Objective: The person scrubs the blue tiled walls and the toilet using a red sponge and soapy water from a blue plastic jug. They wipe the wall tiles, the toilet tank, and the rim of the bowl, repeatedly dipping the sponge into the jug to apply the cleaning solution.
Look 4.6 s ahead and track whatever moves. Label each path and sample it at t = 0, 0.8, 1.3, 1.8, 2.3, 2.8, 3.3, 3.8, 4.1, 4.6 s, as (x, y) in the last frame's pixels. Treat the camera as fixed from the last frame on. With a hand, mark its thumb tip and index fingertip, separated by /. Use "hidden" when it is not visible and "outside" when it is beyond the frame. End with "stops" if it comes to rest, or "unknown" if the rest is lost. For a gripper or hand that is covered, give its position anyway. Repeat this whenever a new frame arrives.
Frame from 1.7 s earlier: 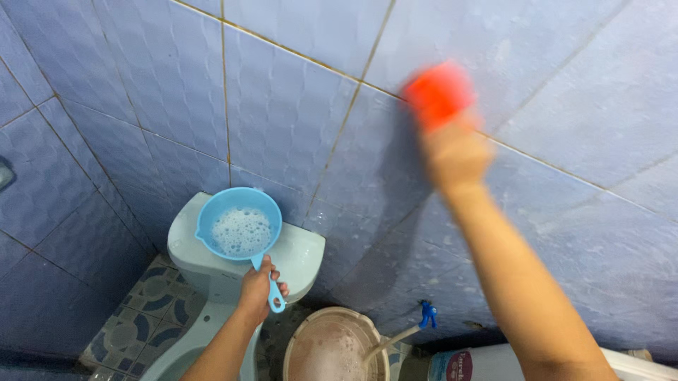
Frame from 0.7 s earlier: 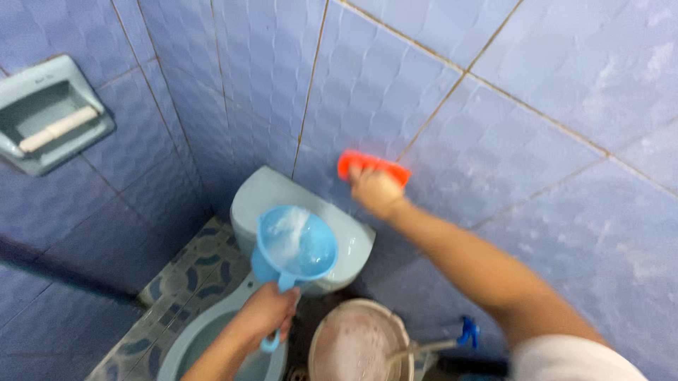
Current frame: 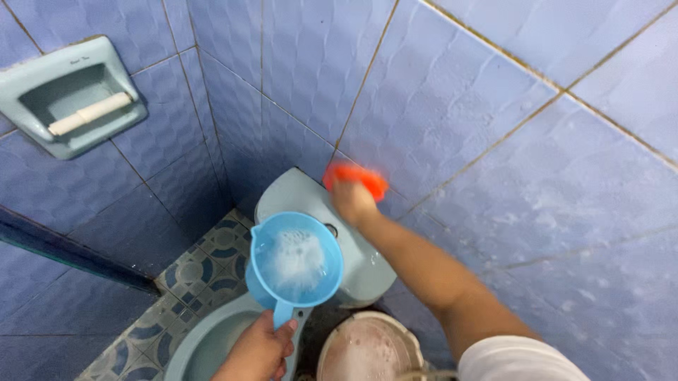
blue plastic jug: (296, 262) (348, 257) (380, 273) (361, 269) (362, 250) (375, 248) (392, 245) (411, 245) (408, 247) (435, 254)
red-orange scrub brush: (356, 181) (539, 199) (360, 252) (345, 259) (572, 266) (512, 226) (491, 218) (588, 209) outside (619, 231)
left hand: (292, 326)/(292, 327) (348, 312)/(340, 318) (363, 339)/(353, 338) (358, 328)/(348, 333) (353, 315)/(342, 324) (365, 314)/(351, 321) (378, 313)/(365, 323) (392, 315)/(375, 324) (392, 312)/(375, 322) (415, 314)/(397, 318)
right hand: (338, 192)/(342, 183) (506, 209)/(523, 196) (364, 285)/(349, 268) (351, 258)/(341, 246) (517, 239)/(557, 224) (483, 237)/(509, 218) (560, 251)/(545, 242) (562, 236)/(614, 208) (660, 262)/outside (583, 247)/(624, 233)

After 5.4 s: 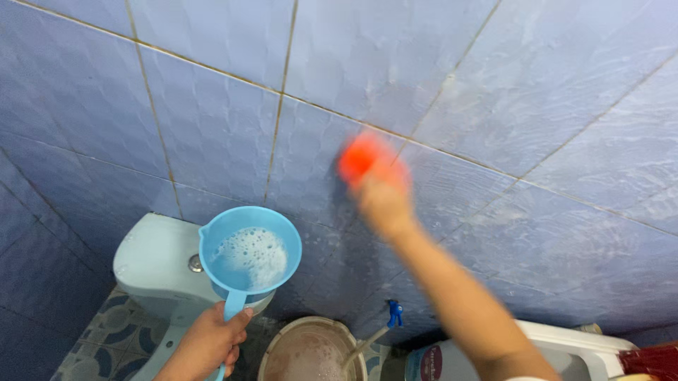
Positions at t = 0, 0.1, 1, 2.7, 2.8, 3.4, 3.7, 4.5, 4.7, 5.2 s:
blue plastic jug: (250, 253) (247, 248) (216, 255) (238, 255) (237, 248) (209, 277) (190, 276) (234, 235) (233, 235) (255, 232)
red-orange scrub brush: (372, 164) (353, 205) (307, 174) (270, 88) (270, 174) (208, 130) (229, 156) (376, 112) (497, 166) (435, 15)
left hand: (252, 308)/(244, 323) (250, 304)/(242, 320) (223, 318)/(215, 331) (241, 307)/(236, 317) (241, 309)/(239, 315) (220, 330)/(220, 334) (207, 330)/(207, 335) (231, 292)/(222, 306) (228, 288)/(221, 301) (246, 279)/(239, 296)
right hand: (364, 173)/(374, 154) (339, 214)/(343, 201) (291, 178)/(297, 162) (273, 126)/(267, 103) (273, 186)/(271, 171) (215, 152)/(206, 130) (226, 166)/(227, 151) (388, 131)/(386, 108) (471, 166)/(495, 151) (436, 54)/(449, 33)

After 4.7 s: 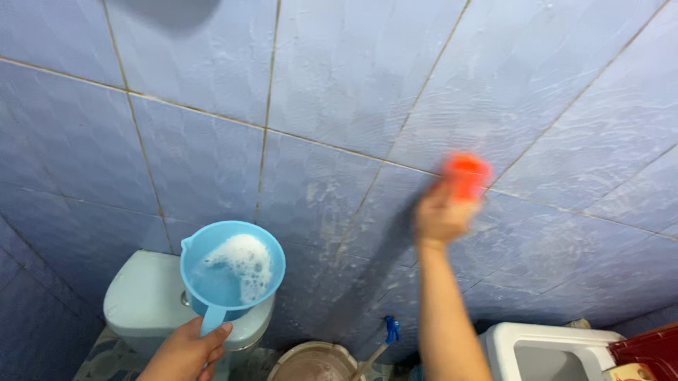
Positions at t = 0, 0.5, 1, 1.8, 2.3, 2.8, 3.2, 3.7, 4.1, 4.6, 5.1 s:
blue plastic jug: (232, 269) (252, 264) (257, 255) (274, 248) (279, 253) (252, 281) (251, 292) (255, 298) (224, 313) (216, 328) (221, 324)
red-orange scrub brush: (465, 178) (389, 57) outside (481, 124) (474, 206) (430, 279) (438, 276) (466, 288) (473, 255) (336, 266) (340, 269)
left hand: (230, 320)/(225, 335) (248, 310)/(242, 328) (260, 295)/(260, 302) (271, 303)/(260, 319) (279, 313)/(270, 330) (248, 335)/(247, 365) (247, 348)/(247, 375) (248, 362)/outside (230, 372)/outside outside (227, 380)/outside
right hand: (444, 180)/(461, 165) (396, 89)/(404, 71) outside (476, 140)/(481, 112) (449, 205)/(475, 199) (437, 250)/(449, 251) (445, 262)/(443, 261) (472, 273)/(467, 274) (450, 252)/(488, 260) (345, 257)/(333, 252) (359, 257)/(347, 258)

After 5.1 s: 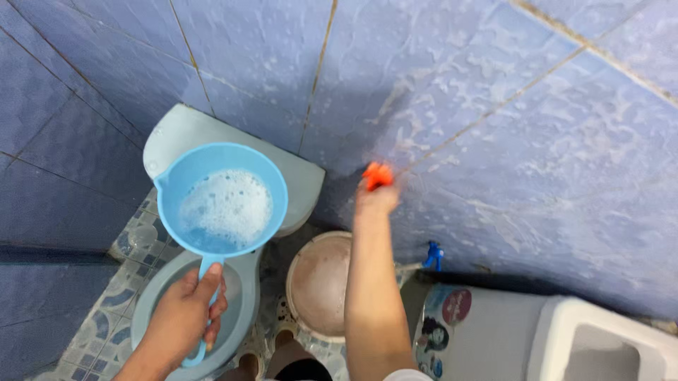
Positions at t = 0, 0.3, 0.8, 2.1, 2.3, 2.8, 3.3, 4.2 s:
blue plastic jug: (221, 203) (215, 196) (182, 206) (166, 219) (138, 233) (113, 220) (138, 218) (208, 184)
red-orange scrub brush: (377, 178) (378, 164) (392, 77) (188, 201) (162, 237) (232, 114) (260, 125) (400, 130)
left hand: (219, 264)/(221, 294) (212, 257)/(213, 290) (181, 262)/(184, 293) (179, 299)/(177, 298) (168, 295)/(167, 306) (149, 287)/(151, 293) (161, 282)/(163, 290) (212, 251)/(203, 268)
right hand: (404, 170)/(389, 167) (403, 147)/(390, 151) (365, 114)/(374, 87) (193, 220)/(163, 198) (164, 230)/(135, 224) (240, 122)/(240, 93) (262, 137)/(264, 130) (396, 141)/(414, 137)

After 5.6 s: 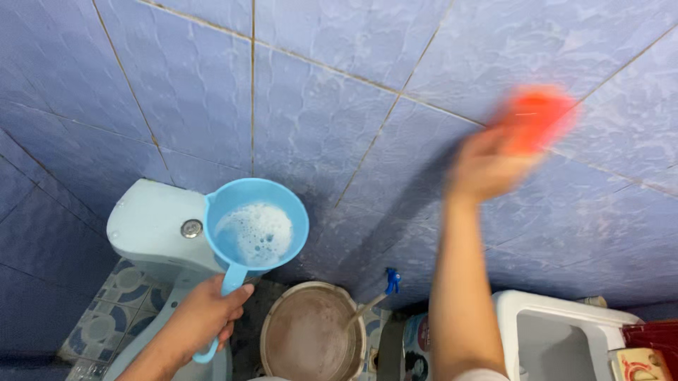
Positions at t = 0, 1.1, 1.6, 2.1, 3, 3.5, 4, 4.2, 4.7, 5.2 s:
blue plastic jug: (256, 228) (224, 233) (187, 246) (171, 248) (147, 326) (57, 356) (50, 341) (52, 307) (127, 248) (113, 257)
red-orange scrub brush: (535, 122) (261, 97) (201, 91) (166, 243) (153, 316) (77, 325) (102, 190) (196, 111) (179, 104) outside
left hand: (252, 285)/(243, 299) (240, 268)/(237, 277) (208, 293)/(204, 304) (195, 325)/(187, 329) outside outside outside (81, 380)/outside (142, 313)/(144, 320) (143, 316)/(144, 326)
right hand: (474, 126)/(499, 105) (264, 100)/(274, 78) (204, 129)/(200, 114) (178, 277)/(155, 264) (175, 333)/(148, 335) (110, 342)/(97, 341) (136, 217)/(101, 209) (184, 128)/(185, 111) (187, 123)/(183, 99) (122, 60)/(123, 27)

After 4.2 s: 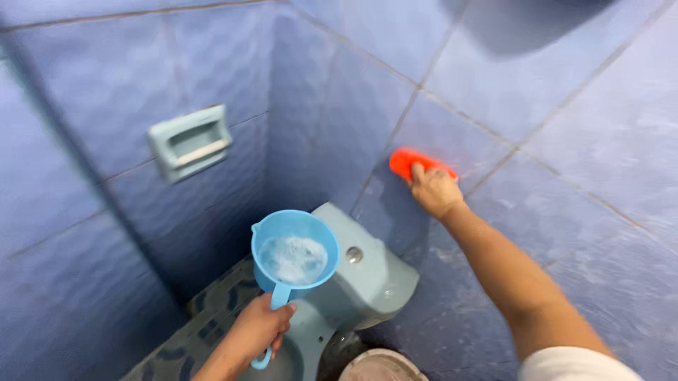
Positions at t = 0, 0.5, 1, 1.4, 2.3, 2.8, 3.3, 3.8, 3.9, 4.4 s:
blue plastic jug: (295, 253) (330, 236) (313, 238) (330, 231) (367, 230) (385, 237) (395, 244) (393, 251) (390, 250) (384, 247)
red-orange scrub brush: (422, 166) (408, 158) (409, 87) (489, 154) (611, 178) outside outside outside (572, 201) (489, 222)
left hand: (291, 311)/(285, 321) (324, 287)/(318, 293) (315, 290)/(310, 298) (330, 280)/(323, 291) (359, 278)/(350, 290) (374, 281)/(362, 293) (383, 288)/(369, 299) (377, 293)/(363, 302) (376, 290)/(363, 299) (371, 294)/(358, 301)
right hand: (408, 174)/(413, 164) (406, 171)/(412, 155) (395, 122)/(408, 105) (484, 176)/(502, 167) (545, 205)/(547, 206) (627, 258)/(631, 255) (618, 253)/(617, 250) (650, 234)/(658, 236) (543, 227)/(550, 225) (478, 245)/(476, 244)

